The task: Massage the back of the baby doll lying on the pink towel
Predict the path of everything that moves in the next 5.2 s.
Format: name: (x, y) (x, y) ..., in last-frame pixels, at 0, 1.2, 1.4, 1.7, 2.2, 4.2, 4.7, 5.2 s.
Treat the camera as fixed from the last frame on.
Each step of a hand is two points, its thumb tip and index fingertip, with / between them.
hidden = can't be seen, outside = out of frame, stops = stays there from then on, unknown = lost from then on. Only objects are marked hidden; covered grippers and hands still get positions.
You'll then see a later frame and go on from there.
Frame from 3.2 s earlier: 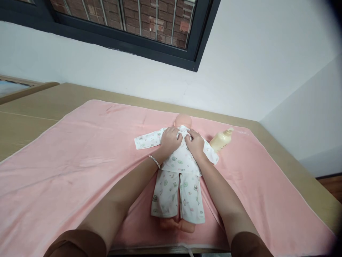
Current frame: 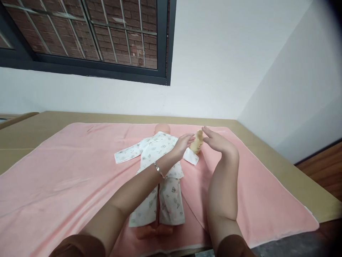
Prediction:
left hand: (192, 136)/(196, 135) (184, 140)/(187, 141) (169, 136)/(177, 135) (135, 126)/(153, 124) (169, 143)/(180, 135) unknown

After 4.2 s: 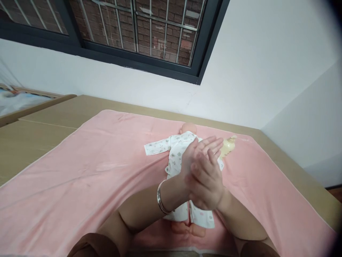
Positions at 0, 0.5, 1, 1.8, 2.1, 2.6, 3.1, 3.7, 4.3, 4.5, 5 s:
right hand: (185, 203)/(177, 180) (195, 183)/(192, 153) (220, 175)/(218, 139) (192, 161)/(188, 139) (189, 143)/(184, 137) (186, 145)/(183, 138) (187, 146)/(188, 137) (187, 145)/(188, 136) (191, 141)/(192, 137) stops

